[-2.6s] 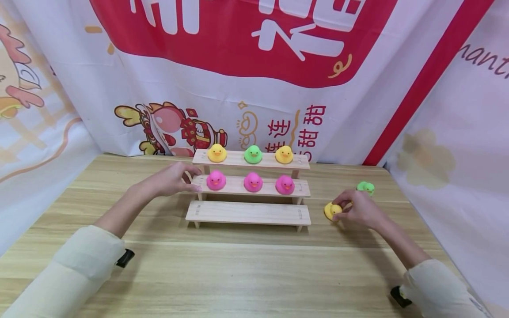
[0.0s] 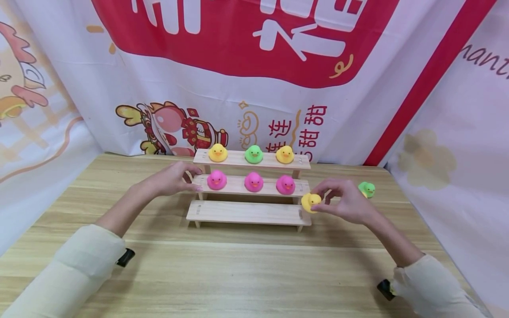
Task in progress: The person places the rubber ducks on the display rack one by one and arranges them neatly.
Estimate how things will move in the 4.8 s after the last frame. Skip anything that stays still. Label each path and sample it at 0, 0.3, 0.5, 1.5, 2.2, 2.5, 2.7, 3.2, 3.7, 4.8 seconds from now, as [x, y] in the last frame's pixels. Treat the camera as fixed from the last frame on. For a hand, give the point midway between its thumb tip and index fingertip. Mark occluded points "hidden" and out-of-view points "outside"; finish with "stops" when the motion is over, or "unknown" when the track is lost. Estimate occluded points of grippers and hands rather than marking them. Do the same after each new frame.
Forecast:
yellow rubber duck: [311, 203] [302, 205] [299, 207] [268, 213] [236, 215] [229, 214] [225, 212] [216, 209] stops
right hand: [307, 203] [299, 205] [295, 207] [264, 213] [230, 215] [223, 213] [220, 211] [209, 208] stops

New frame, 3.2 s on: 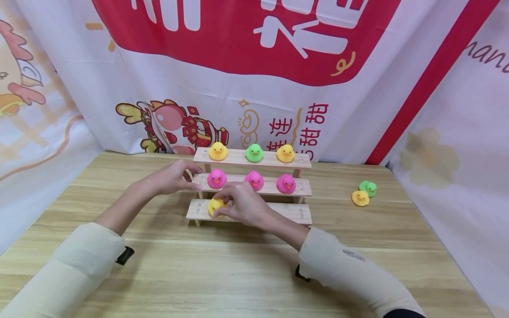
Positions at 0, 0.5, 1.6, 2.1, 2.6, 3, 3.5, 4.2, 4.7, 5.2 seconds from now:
right hand: [209, 207] [207, 206] [207, 207] [213, 203] [237, 204] [257, 204] [283, 204] [314, 193] [332, 187] [348, 184]

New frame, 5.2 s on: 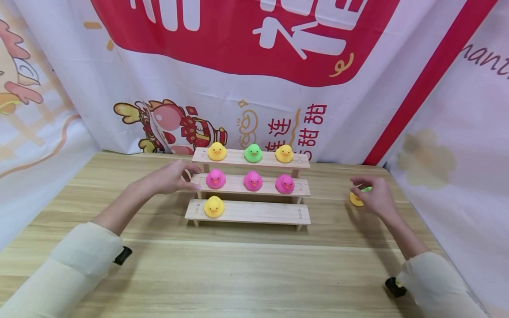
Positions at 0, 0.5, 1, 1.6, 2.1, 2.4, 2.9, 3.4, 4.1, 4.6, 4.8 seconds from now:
yellow rubber duck: [357, 199] [357, 199] [356, 199] [341, 194] [329, 195] [325, 195] [317, 199] [313, 203] [288, 209] [268, 213] [260, 212]
right hand: [346, 184] [350, 192] [349, 195] [337, 191] [325, 192] [322, 192] [313, 198] [308, 202] [282, 208] [264, 211] [256, 211]

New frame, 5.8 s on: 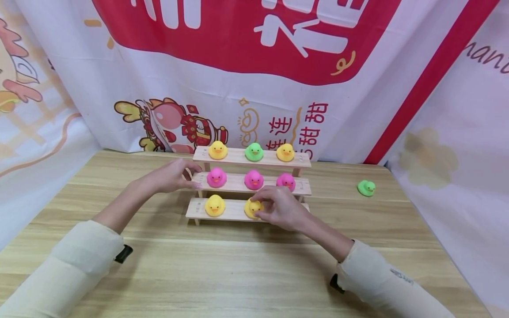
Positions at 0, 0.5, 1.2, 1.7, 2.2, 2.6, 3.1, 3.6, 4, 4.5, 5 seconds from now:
green rubber duck: [367, 187] [367, 187] [366, 187] [366, 187] [366, 187] [366, 190] [358, 190] [346, 190] [340, 192] [334, 195] [325, 201]
right hand: [249, 208] [267, 202] [334, 180] [358, 178] [361, 184] [360, 187] [353, 186] [341, 189] [336, 193] [330, 196] [322, 202]

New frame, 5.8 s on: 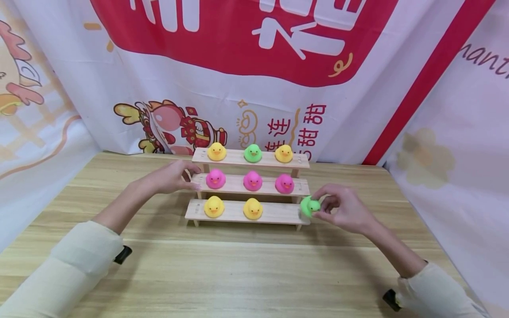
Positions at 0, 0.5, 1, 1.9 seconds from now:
green rubber duck: [310, 207] [300, 211] [293, 211] [286, 211]
right hand: [308, 209] [299, 214] [291, 213] [282, 213]

